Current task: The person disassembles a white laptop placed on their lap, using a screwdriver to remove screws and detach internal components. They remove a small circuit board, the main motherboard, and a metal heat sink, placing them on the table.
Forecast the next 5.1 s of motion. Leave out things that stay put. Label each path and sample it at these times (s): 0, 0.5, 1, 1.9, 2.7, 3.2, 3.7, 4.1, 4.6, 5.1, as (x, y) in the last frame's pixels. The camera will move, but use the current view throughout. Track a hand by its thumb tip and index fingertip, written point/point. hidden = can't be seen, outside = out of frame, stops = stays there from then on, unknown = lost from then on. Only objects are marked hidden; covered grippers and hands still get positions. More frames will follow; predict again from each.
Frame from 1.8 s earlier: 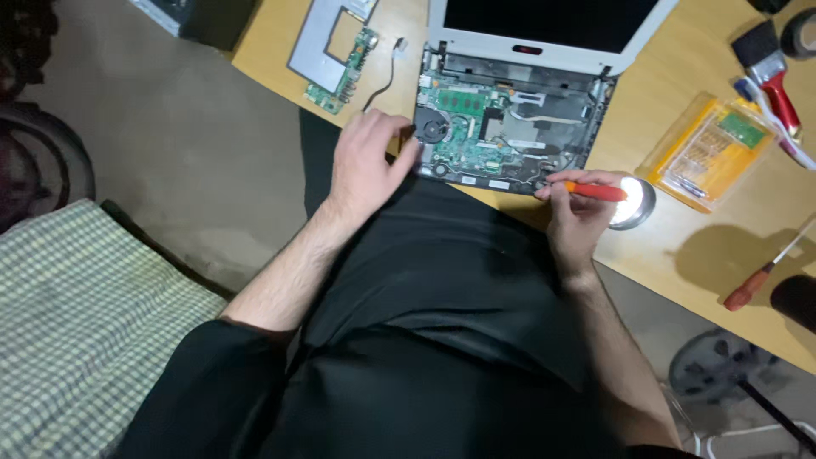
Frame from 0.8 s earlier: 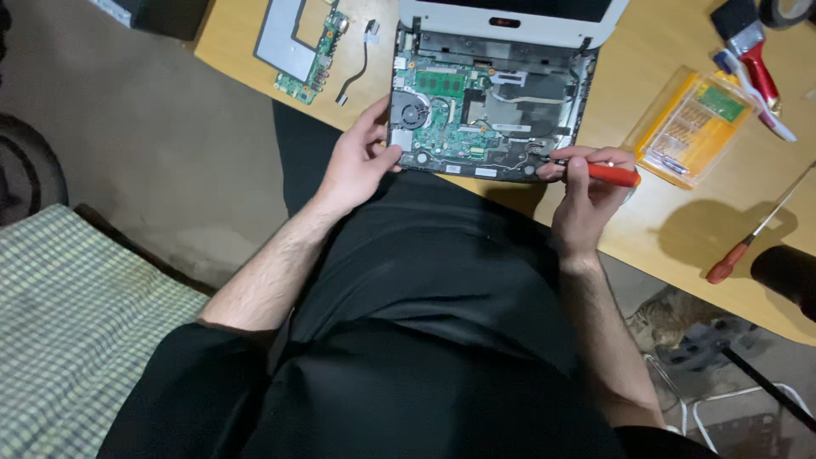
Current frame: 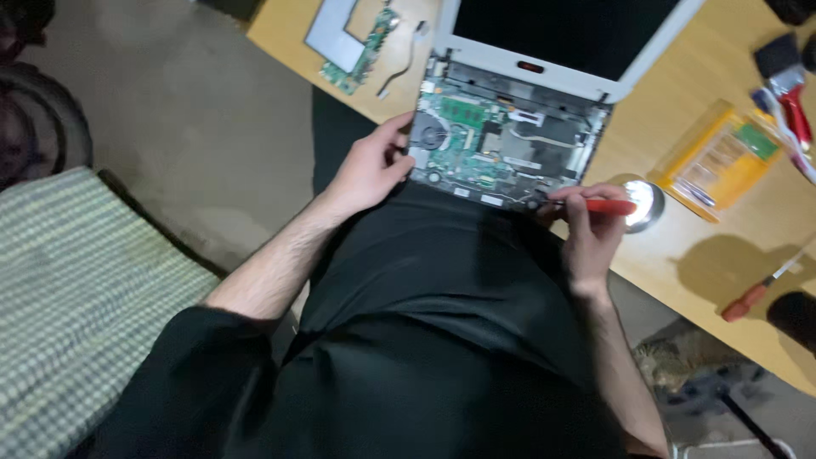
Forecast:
orange-handled precision screwdriver: (599, 205) (610, 201) (616, 201) (623, 205) (623, 203) (626, 203) (626, 203) (627, 202) (624, 202) (529, 164)
opened white laptop: (513, 115) (530, 111) (535, 113) stops
left hand: (407, 159)/(408, 113) (427, 143)/(430, 120) (435, 133)/(435, 108) (441, 180)/(446, 143) (440, 182)/(456, 122) (438, 187)/(463, 121) (440, 183)/(444, 140) (440, 182)/(446, 135) (442, 184)/(440, 135) (446, 180)/(436, 136)
right hand: (572, 190)/(586, 192) (587, 184)/(594, 189) (594, 183)/(603, 191) (631, 193)/(616, 194) (631, 193)/(605, 186) (629, 189)/(608, 186) (631, 192)/(605, 185) (632, 188)/(607, 184) (622, 185)/(616, 185) (498, 160)/(523, 149)

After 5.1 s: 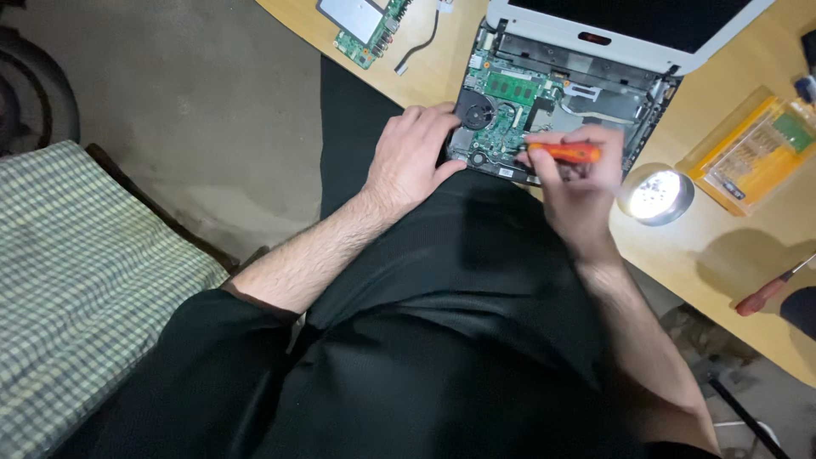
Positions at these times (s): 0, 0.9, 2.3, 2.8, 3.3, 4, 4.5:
orange-handled precision screwdriver: (562, 152) (488, 130) (472, 121) (477, 126) (482, 130) hidden hidden
left hand: (465, 166)/(458, 118) (468, 160)/(459, 133) (458, 162)/(459, 131) (464, 161)/(456, 127) (464, 161)/(459, 131) (463, 159)/(459, 129) (463, 158)/(443, 149)
right hand: (528, 147)/(557, 136) (476, 128)/(489, 126) (454, 123)/(472, 101) (459, 122)/(460, 122) (468, 125)/(479, 117) (456, 114)/(461, 120) (474, 152)/(462, 105)

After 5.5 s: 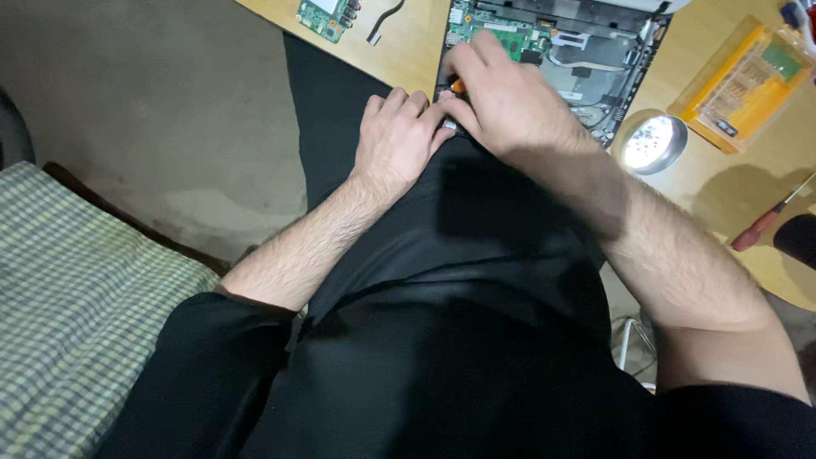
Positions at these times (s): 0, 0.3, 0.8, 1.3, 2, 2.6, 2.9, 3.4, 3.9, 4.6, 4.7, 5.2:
orange-handled precision screwdriver: (458, 87) (461, 83) (461, 82) (464, 83) (512, 95) (531, 114) (529, 118) (494, 130) stops
left hand: (452, 130)/(436, 109) (453, 130)/(438, 107) (451, 129)/(443, 99) (450, 132)/(439, 100) (446, 95)/(445, 80) (442, 84)/(444, 87) (442, 90)/(439, 97) (449, 87)/(447, 86) (440, 95)/(440, 94) (454, 90)/(442, 87) (448, 87)/(449, 80) (442, 88)/(446, 70)
right hand: (443, 98)/(453, 71) (447, 96)/(452, 67) (466, 80)/(454, 63) (470, 79)/(466, 72) (504, 88)/(509, 83) (527, 97)/(533, 85) (521, 98)/(526, 85) (495, 131)/(479, 105) (494, 132)/(480, 105) (493, 136)/(477, 105) (493, 133)/(474, 101) (490, 136)/(471, 91)

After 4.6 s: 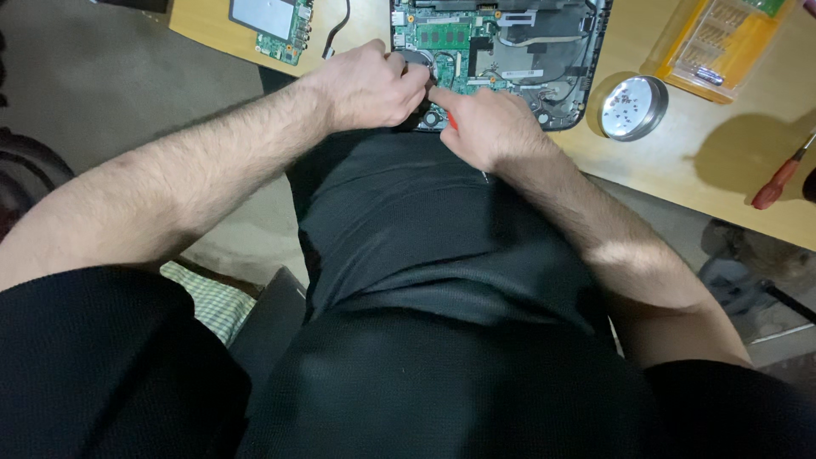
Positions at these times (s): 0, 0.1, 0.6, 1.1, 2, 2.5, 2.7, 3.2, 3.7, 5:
orange-handled precision screwdriver: (454, 121) (453, 120) (453, 122) (452, 123) (453, 124) (454, 120) (458, 115) (480, 104) (518, 101) (611, 114)
tiny screw: hidden hidden hidden hidden hidden hidden (431, 90) (444, 100) hidden hidden
left hand: (410, 89)/(399, 88) (405, 86)/(405, 80) (404, 89)/(405, 71) (401, 83)/(389, 81) (400, 81)/(400, 86) (418, 80)/(423, 90) (423, 90)/(428, 97) (438, 101)/(440, 103) (443, 107)/(447, 107) (435, 135)/(439, 129)
right hand: (454, 126)/(437, 99) (454, 124)/(433, 95) (451, 127)/(428, 86) (452, 127)/(423, 83) (454, 128)/(426, 89) (452, 122)/(430, 94) (457, 117)/(433, 98) (448, 107)/(443, 97) (494, 95)/(491, 99) (589, 110)/(585, 92)

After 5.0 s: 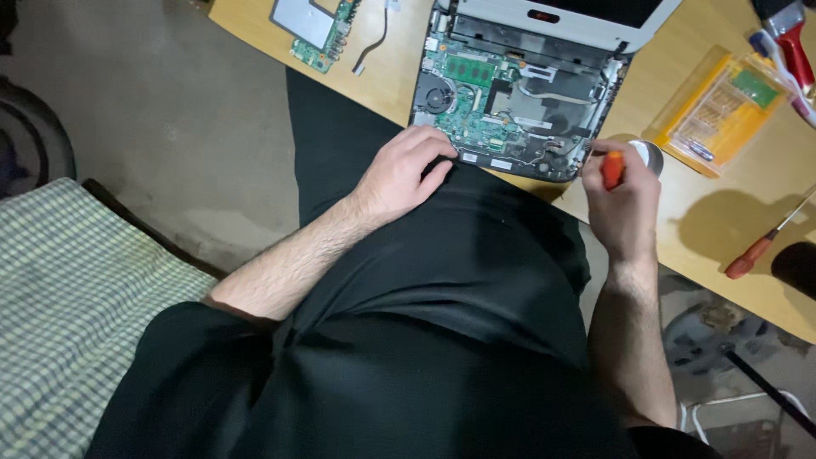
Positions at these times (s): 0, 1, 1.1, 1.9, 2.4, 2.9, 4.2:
orange-handled precision screwdriver: (612, 170) (499, 121) (485, 109) (483, 95) (485, 103) (533, 135) (501, 153)
left hand: (449, 161)/(454, 156) (429, 147)/(419, 97) (430, 145)/(415, 103) (429, 145)/(411, 102) (428, 144)/(413, 102) (437, 150)/(451, 138) (447, 150)/(452, 138)
right hand: (593, 162)/(592, 145) (474, 120)/(481, 91) (467, 108)/(472, 87) (462, 99)/(457, 82) (457, 112)/(460, 89) (540, 111)/(518, 126) (472, 143)/(495, 147)

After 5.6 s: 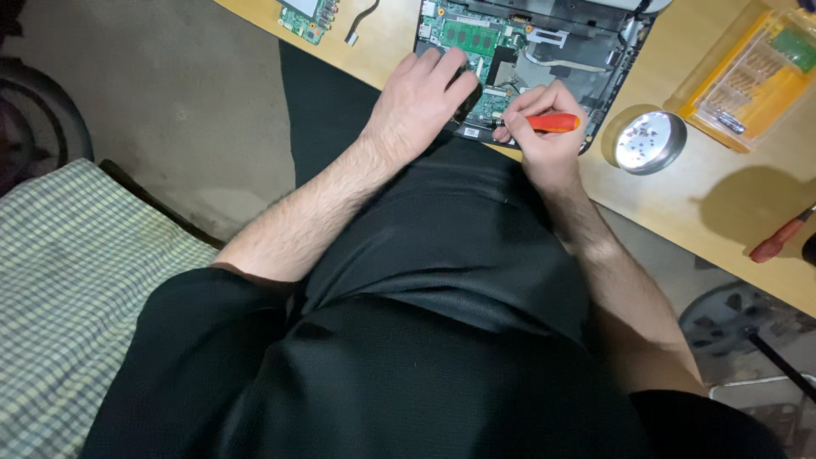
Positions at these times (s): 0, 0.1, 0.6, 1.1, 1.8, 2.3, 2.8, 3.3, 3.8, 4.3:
orange-handled precision screwdriver: (543, 122) (541, 124) (551, 122) (570, 60) (520, 82) (505, 89) (504, 91) (507, 93) stops
left hand: (449, 85)/(460, 81) (458, 87)/(468, 74) (491, 102)/(470, 89) (502, 84)/(501, 47) (503, 76)/(506, 38) (500, 73)/(506, 37) (502, 78)/(506, 36) (501, 76)/(508, 36) stops
right hand: (507, 110)/(526, 120) (505, 112)/(524, 122) (517, 110)/(536, 112) (532, 48)/(565, 24) (504, 61)/(520, 63) (499, 68)/(509, 72) (499, 71)/(509, 75) (501, 72)/(510, 77) (503, 69)/(512, 79) (508, 67)/(515, 78)

